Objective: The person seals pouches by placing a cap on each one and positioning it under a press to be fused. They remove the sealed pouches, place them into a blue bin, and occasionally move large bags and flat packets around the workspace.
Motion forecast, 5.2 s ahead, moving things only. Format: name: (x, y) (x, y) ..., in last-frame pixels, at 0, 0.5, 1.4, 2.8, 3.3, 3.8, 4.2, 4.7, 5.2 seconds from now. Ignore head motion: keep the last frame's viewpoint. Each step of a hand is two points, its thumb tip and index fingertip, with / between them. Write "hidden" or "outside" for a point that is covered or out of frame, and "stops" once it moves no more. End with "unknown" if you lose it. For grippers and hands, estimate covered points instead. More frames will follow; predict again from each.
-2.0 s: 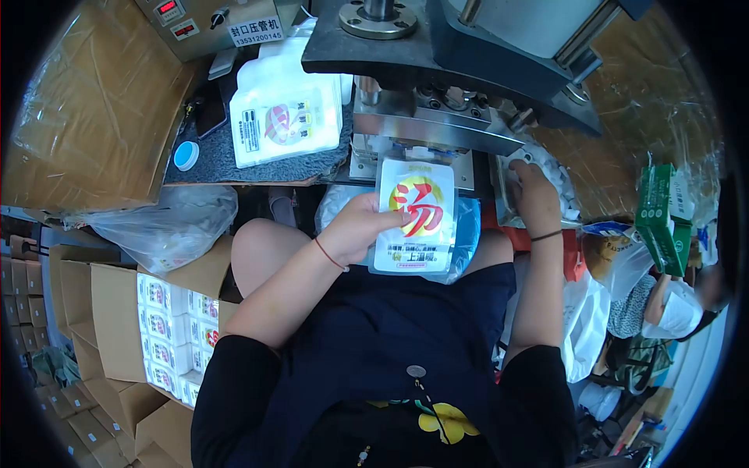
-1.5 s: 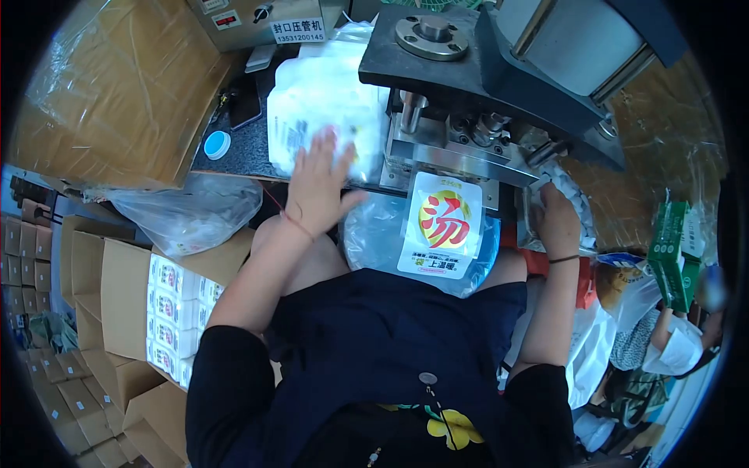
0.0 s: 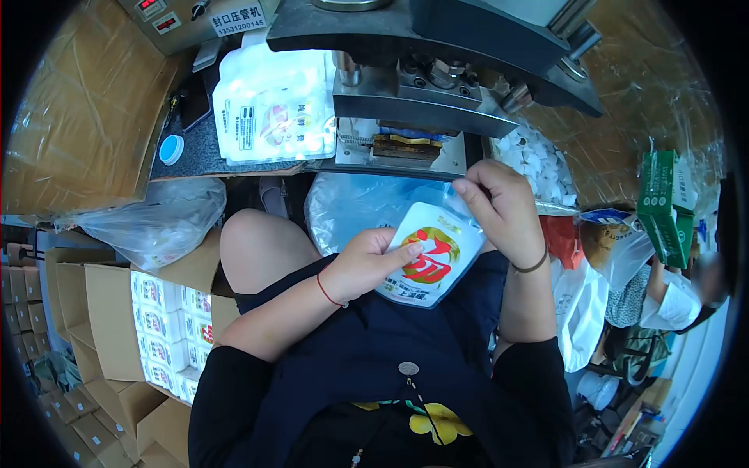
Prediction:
white printed pouch: (429, 254) (403, 202) hidden hidden hidden hidden hidden hidden hidden
white printed pouch: (277, 124) (277, 124) (410, 230) hidden hidden hidden hidden hidden hidden
white printed pouch: hidden hidden (277, 124) (409, 219) (408, 202) (406, 200) hidden hidden hidden
white printed pouch: hidden hidden hidden (269, 115) (269, 115) (286, 161) (401, 214) (405, 201) (404, 201)
white printed pouch: hidden hidden hidden hidden hidden (270, 114) (270, 114) (270, 114) (282, 136)
white plastic spout cap: hidden hidden hidden (418, 170) (413, 138) hidden hidden hidden hidden
white plastic spout cap: hidden hidden hidden hidden hidden (519, 169) (427, 163) (409, 137) hidden
left hand: (421, 247)/(429, 252) (403, 196)/(410, 181) (398, 235)/(395, 234) (396, 230)/(395, 228) (405, 203)/(414, 193) (305, 178)/(301, 156) (384, 217)/(384, 219) (403, 206)/(411, 189) (305, 165)/(304, 144)
right hand: (455, 187)/(467, 187) (509, 185)/(509, 179) (443, 181)/(439, 172) (429, 181)/(431, 164) (515, 179)/(515, 160) (515, 170)/(518, 159) (432, 174)/(436, 160) (517, 175)/(521, 161) (537, 167)/(540, 160)

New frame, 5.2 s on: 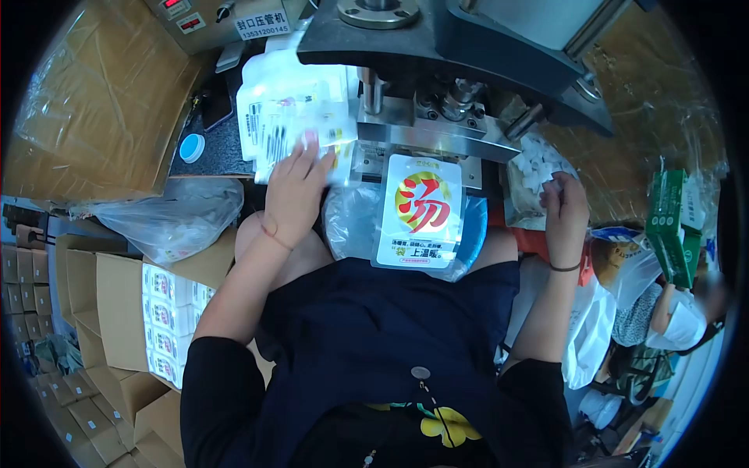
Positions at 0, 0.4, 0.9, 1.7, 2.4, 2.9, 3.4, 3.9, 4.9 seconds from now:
white printed pouch: (304, 143) (414, 222) (430, 239) (422, 213) hidden hidden hidden hidden hidden
white printed pouch: hidden (304, 146) (304, 146) (356, 197) (426, 225) (420, 210) hidden hidden hidden
white printed pouch: hidden hidden hidden (292, 120) (292, 120) (300, 135) (422, 231) (423, 212) hidden
white printed pouch: hidden hidden hidden hidden hidden hidden (292, 121) (292, 121) (425, 237)
white plastic spout cap: (554, 185) (456, 182) (446, 178) hidden hidden hidden hidden hidden hidden
white plastic spout cap: hidden hidden hidden hidden hidden hidden (442, 186) (432, 151) hidden
left hand: (325, 172)/(325, 151) (395, 227)/(393, 226) (424, 242)/(434, 229) (352, 204)/(353, 201) (422, 223)/(432, 212) (317, 164)/(318, 134) (414, 232)/(410, 231) (418, 211)/(427, 199) (414, 236)/(412, 235)
right hand: (550, 183)/(553, 177) (454, 188)/(455, 183) (527, 180)/(533, 165) (524, 185)/(525, 177) (532, 199)/(528, 178) (536, 182)/(538, 173) (445, 197)/(449, 182) (531, 199)/(533, 184) (454, 189)/(460, 180)

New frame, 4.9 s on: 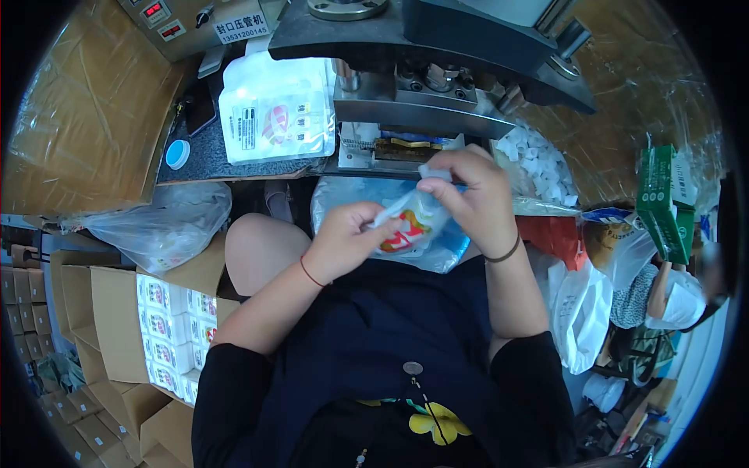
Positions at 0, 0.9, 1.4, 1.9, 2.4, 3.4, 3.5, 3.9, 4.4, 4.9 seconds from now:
white printed pouch: (408, 225) (417, 224) (411, 193) (411, 193) hidden hidden hidden hidden hidden hidden
white printed pouch: (277, 124) (277, 124) (277, 122) (371, 210) (433, 251) (407, 201) (407, 201) (407, 201) hidden hidden
white printed pouch: hidden hidden hidden (273, 118) (273, 118) (273, 118) (277, 132) (372, 208) (433, 247) (412, 211)
white plastic spout cap: (433, 175) (429, 170) (422, 157) (414, 145) hidden hidden hidden hidden hidden hidden
white plastic spout cap: hidden hidden hidden (488, 173) (462, 195) hidden hidden hidden hidden hidden
white plastic spout cap: hidden hidden hidden hidden hidden hidden hidden (441, 185) (452, 189) (417, 145)
left hand: (400, 227)/(398, 226) (414, 243)/(426, 229) (308, 145)/(295, 106) (370, 216)/(363, 218) (430, 250)/(439, 252) (306, 126)/(281, 100) (307, 156)/(296, 120) (368, 217)/(366, 219) (429, 240)/(432, 249) (407, 211)/(416, 196)
right hand: (436, 175)/(441, 167) (509, 161)/(508, 144) (510, 162)/(510, 144) (488, 175)/(486, 161) (468, 190)/(464, 183) (518, 168)/(519, 162) (523, 166)/(526, 162) (443, 185)/(438, 177) (470, 183)/(468, 178) (514, 166)/(515, 146)

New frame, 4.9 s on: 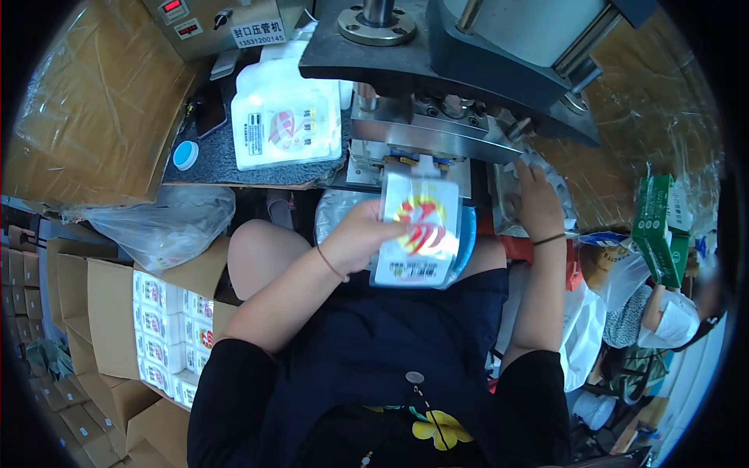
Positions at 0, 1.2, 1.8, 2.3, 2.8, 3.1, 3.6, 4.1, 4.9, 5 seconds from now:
white printed pouch: (287, 129) (427, 263) (411, 223) (411, 223) hidden hidden hidden hidden hidden hidden
white printed pouch: hidden (293, 138) (293, 138) (350, 212) (432, 278) (440, 274) (443, 273) (445, 270) (412, 219) (412, 219)
white printed pouch: hidden hidden hidden (288, 128) (288, 128) (288, 128) (288, 128) (288, 128) (294, 175) (340, 193)
white plastic spout cap: hidden hidden hidden (468, 211) (468, 221) (474, 231) (471, 228) (470, 222) hidden hidden
white plastic spout cap: hidden hidden hidden hidden hidden hidden hidden hidden (466, 213) (436, 218)
left hand: (413, 229)/(422, 215) (414, 258)/(424, 255) (373, 190)/(360, 168) (346, 215)/(350, 220) (430, 272)/(434, 271) (436, 270)/(444, 275) (439, 275)/(443, 275) (437, 277)/(447, 275) (312, 189)/(316, 172) (320, 193)/(328, 186)
right hand: (517, 190)/(519, 170) (465, 217)/(454, 208) (517, 194)/(515, 180) (478, 214)/(475, 202) (477, 219)/(472, 213) (476, 227)/(469, 221) (472, 224)/(472, 217) (472, 217)/(469, 206) (464, 215)/(469, 207) (437, 220)/(442, 208)

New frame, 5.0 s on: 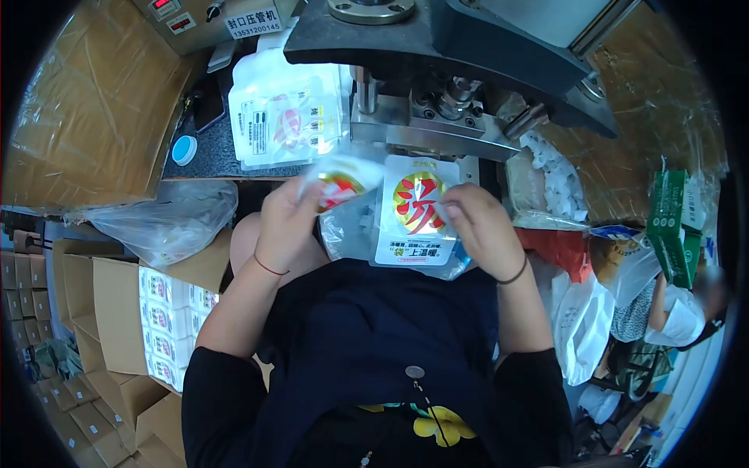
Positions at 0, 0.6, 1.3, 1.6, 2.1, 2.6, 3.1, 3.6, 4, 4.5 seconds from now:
white printed pouch: (342, 185) (295, 151) (438, 261) (418, 216) (419, 210) hidden hidden hidden hidden hidden
white printed pouch: hidden hidden (294, 137) (294, 137) (305, 171) (428, 236) (424, 219) (421, 210) hidden hidden
white printed pouch: hidden hidden hidden hidden (294, 131) (294, 131) (294, 131) (303, 169) (415, 229) (416, 214)
white plastic spout cap: (444, 211) (460, 206) (465, 209) (425, 150) hidden hidden hidden hidden hidden hidden
white plastic spout cap: hidden hidden hidden hidden hidden (447, 188) (429, 154) hidden hidden hidden
white plastic spout cap: hidden hidden hidden hidden hidden hidden hidden (538, 177) (440, 183) hidden
left hand: (321, 185)/(329, 178) (315, 180)/(313, 149) (430, 265)/(440, 257) (415, 218)/(427, 202) (318, 181)/(316, 155) (411, 243)/(408, 244) (422, 226)/(432, 214) (322, 180)/(319, 152) (403, 234)/(400, 232) (417, 209)/(427, 197)
right hand: (444, 213)/(450, 200) (465, 206)/(463, 198) (479, 205)/(476, 192) (542, 187)/(547, 173) (545, 177)/(543, 163) (459, 197)/(461, 193) (525, 184)/(526, 165) (534, 184)/(545, 169) (458, 191)/(450, 181) (531, 193)/(530, 178)

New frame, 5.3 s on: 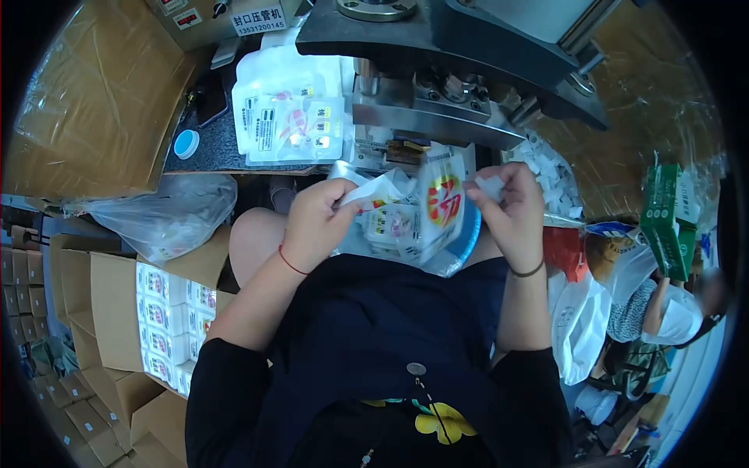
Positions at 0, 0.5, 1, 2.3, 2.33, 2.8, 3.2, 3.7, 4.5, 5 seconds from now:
white printed pouch: (377, 191) (429, 243) (414, 206) hidden hidden hidden hidden hidden hidden hidden
white printed pouch: (294, 129) (294, 129) (294, 129) (417, 204) (417, 204) (415, 205) (415, 205) hidden hidden hidden
white printed pouch: hidden hidden hidden (287, 112) (287, 112) (296, 159) (393, 213) (419, 224) (417, 209) hidden
white printed pouch: hidden hidden hidden hidden hidden (286, 110) (286, 110) (286, 110) (341, 194) (434, 261)
white plastic spout cap: (488, 186) (460, 192) hidden hidden hidden hidden hidden hidden hidden hidden
white plastic spout cap: hidden hidden hidden hidden hidden (534, 166) (465, 176) (435, 161) hidden hidden
left hand: (360, 201)/(359, 197) (419, 233)/(426, 237) (412, 189)/(416, 186) (416, 204)/(425, 192) (414, 200)/(420, 188) (306, 174)/(319, 151) (386, 216)/(383, 210) (415, 221)/(424, 212) (331, 187)/(332, 185) (422, 240)/(432, 245)
right hand: (474, 192)/(481, 175) (459, 194)/(465, 188) (517, 175)/(517, 160) (523, 181)/(524, 161) (521, 180)/(522, 160) (533, 171)/(538, 162) (452, 195)/(456, 182) (510, 175)/(500, 170) (468, 203)/(469, 192) (464, 200)/(462, 198)

